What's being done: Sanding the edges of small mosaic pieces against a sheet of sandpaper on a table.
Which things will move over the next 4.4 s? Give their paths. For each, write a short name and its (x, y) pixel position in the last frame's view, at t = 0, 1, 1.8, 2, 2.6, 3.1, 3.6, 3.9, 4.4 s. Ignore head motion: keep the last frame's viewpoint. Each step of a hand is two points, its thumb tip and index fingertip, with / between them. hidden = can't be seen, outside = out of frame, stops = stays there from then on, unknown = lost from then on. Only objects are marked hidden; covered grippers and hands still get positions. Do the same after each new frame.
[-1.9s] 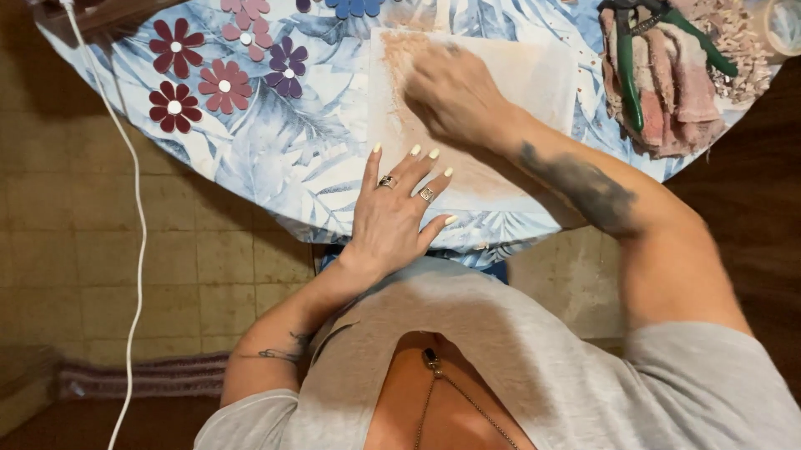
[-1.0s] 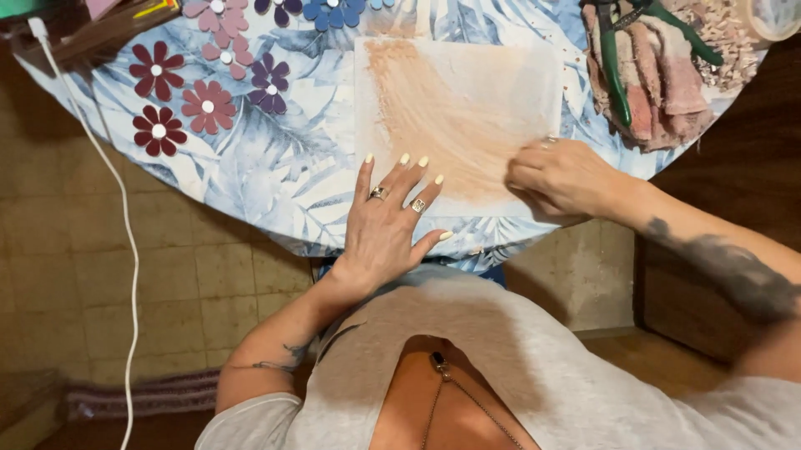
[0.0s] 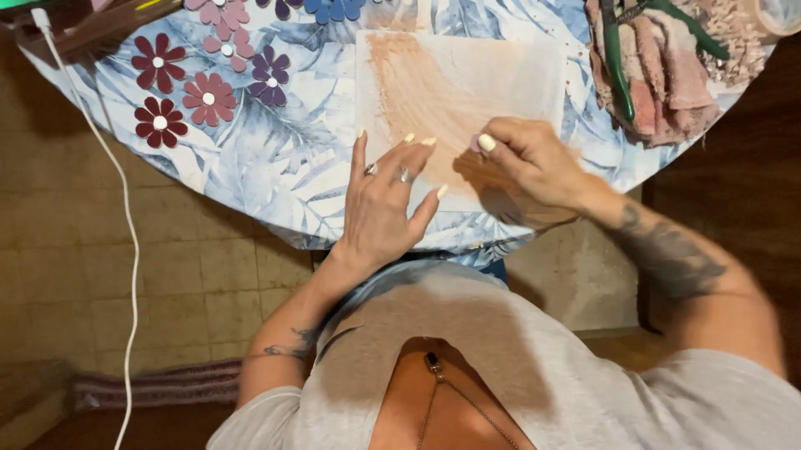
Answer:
small purple mosaic piece: (477, 143) (465, 161) hidden hidden hidden hidden (473, 150) (472, 152) hidden
left hand: (440, 189)/(433, 146) (464, 173)/(453, 159) (463, 216)/(451, 169) (463, 220)/(449, 174) (462, 228)/(450, 173) (464, 232)/(448, 176) (461, 176)/(461, 131) (465, 164)/(470, 141) (454, 207)/(449, 170)
right hand: (482, 144)/(484, 159) (467, 145)/(476, 163) (510, 179)/(518, 179) (433, 133)/(443, 130) (481, 165)/(486, 160) (522, 183)/(527, 173) (477, 142)/(478, 163) (475, 142)/(477, 165) (508, 172)/(519, 173)

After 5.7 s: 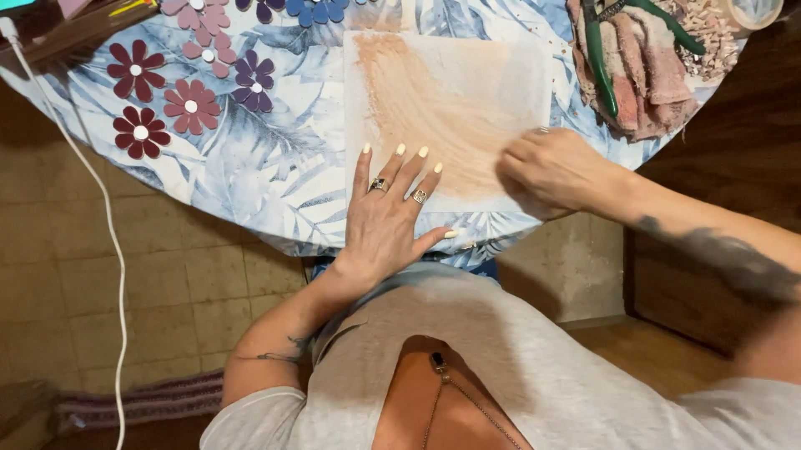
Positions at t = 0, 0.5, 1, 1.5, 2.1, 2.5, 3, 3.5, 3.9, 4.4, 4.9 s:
small purple mosaic piece: hidden hidden (467, 156) (464, 156) hidden hidden hidden hidden hidden (450, 145) hidden
left hand: (455, 230)/(438, 170) (456, 226)/(440, 169) (457, 178)/(452, 137) (463, 169)/(459, 154) (453, 220)/(445, 171) (454, 225)/(444, 171) (455, 227)/(443, 172) (452, 228)/(443, 171) (455, 228)/(442, 172) (441, 160)/(450, 135) (441, 200)/(434, 170)
right hand: (506, 180)/(515, 176) (402, 94)/(425, 104) (477, 159)/(482, 169) (468, 148)/(472, 169) (422, 127)/(431, 124) (500, 174)/(507, 170) (393, 99)/(404, 94) (379, 76)/(398, 84) (553, 138)/(555, 129) (453, 141)/(458, 161) (496, 165)/(504, 163)

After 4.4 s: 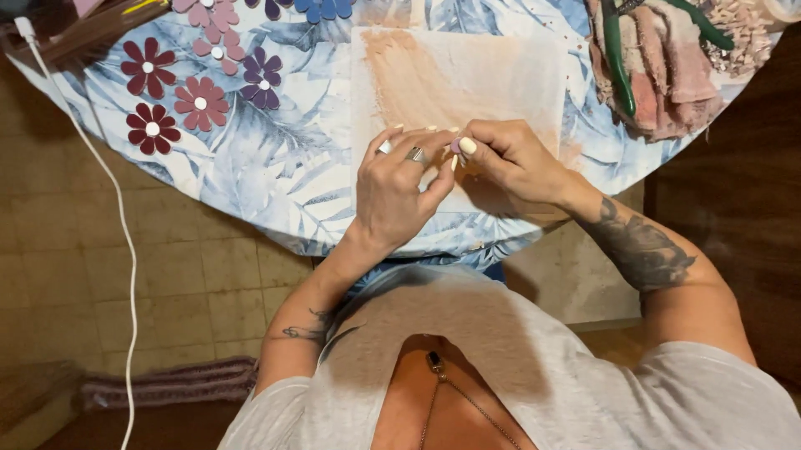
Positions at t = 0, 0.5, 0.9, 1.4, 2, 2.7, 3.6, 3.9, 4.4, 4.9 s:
small purple mosaic piece: (456, 146) hidden hidden hidden hidden (462, 168) hidden hidden hidden hidden
left hand: (447, 161)/(455, 136) (446, 201)/(440, 171) (447, 219)/(434, 172) (451, 229)/(432, 170) (452, 227)/(433, 177) (458, 181)/(454, 166) (450, 221)/(434, 165) (450, 222)/(433, 166) stops
right hand: (458, 142)/(464, 162) (505, 165)/(513, 164) (386, 49)/(402, 57) (463, 148)/(466, 148) (538, 138)/(543, 135) (464, 164)/(473, 175) (523, 163)/(529, 169) (386, 63)/(403, 74) (530, 130)/(528, 127) (496, 168)/(510, 167)

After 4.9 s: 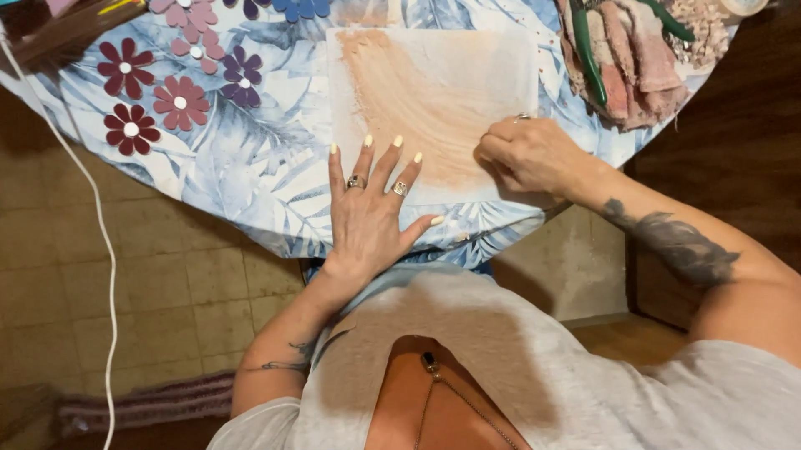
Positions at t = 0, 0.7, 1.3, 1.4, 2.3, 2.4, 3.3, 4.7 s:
left hand: (441, 217)/(419, 161) (442, 225)/(418, 162) (440, 223)/(417, 166) (437, 203)/(415, 155) (453, 184)/(451, 150) (446, 199)/(439, 159) (443, 195)/(432, 145) (434, 199)/(426, 159)
right hand: (479, 161)/(492, 160) (493, 157)/(498, 150) (532, 170)/(532, 161) (521, 147)/(524, 143) (467, 165)/(470, 169) (490, 163)/(500, 163) (501, 153)/(509, 155) (488, 159)/(501, 164)

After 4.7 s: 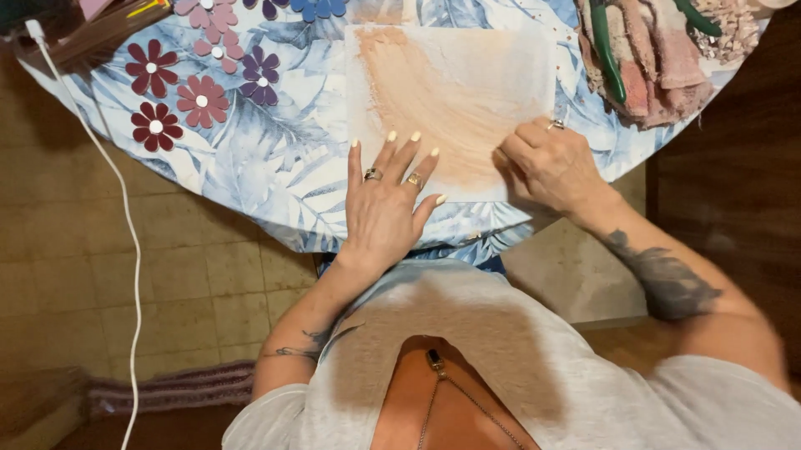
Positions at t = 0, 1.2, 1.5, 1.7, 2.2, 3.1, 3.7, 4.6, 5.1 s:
left hand: (444, 195)/(437, 156) (434, 164)/(452, 134) (436, 162)/(444, 147) (435, 160)/(444, 153) (437, 166)/(441, 165) (443, 194)/(434, 159) (454, 210)/(438, 165) stops
right hand: (499, 156)/(512, 160) (459, 150)/(462, 168) (455, 146)/(461, 162) (454, 146)/(462, 164) (452, 148)/(459, 170) (455, 134)/(457, 133) (522, 111)/(535, 116) (389, 94)/(396, 98) (399, 84)/(405, 90)

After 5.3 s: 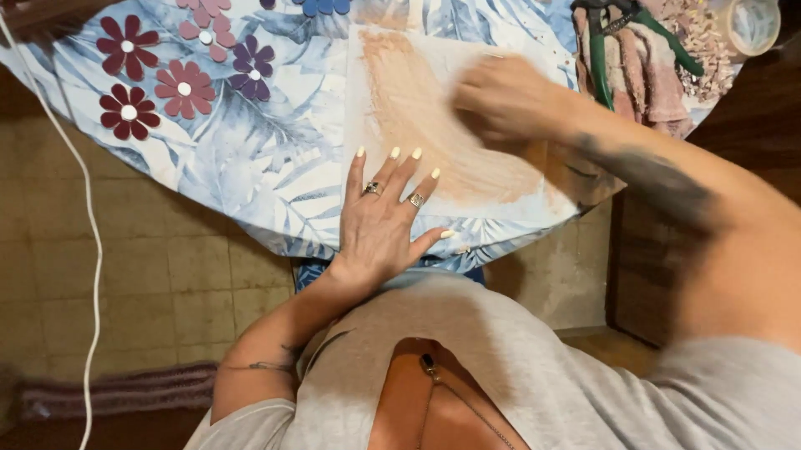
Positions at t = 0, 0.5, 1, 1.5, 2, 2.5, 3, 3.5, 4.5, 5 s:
small purple mosaic piece: hidden (461, 152) (453, 145) (456, 151) (459, 158) (452, 150) (445, 142) (438, 133) (434, 153) (431, 154)
left hand: (448, 230)/(434, 176) (442, 176)/(448, 136) (433, 163)/(447, 134) (441, 168)/(454, 140) (441, 177)/(452, 150) (442, 207)/(443, 171) (426, 168)/(410, 128) (423, 153)/(432, 122) (429, 167)/(428, 137) (425, 171)/(425, 143)
right hand: (465, 108)/(472, 112) (466, 149)/(455, 163) (466, 142)/(457, 164) (462, 152)/(460, 173) (464, 155)/(462, 176) (499, 165)/(508, 169) (410, 63)/(423, 85) (445, 113)/(448, 145) (439, 158)/(442, 166) (433, 159)/(437, 171)

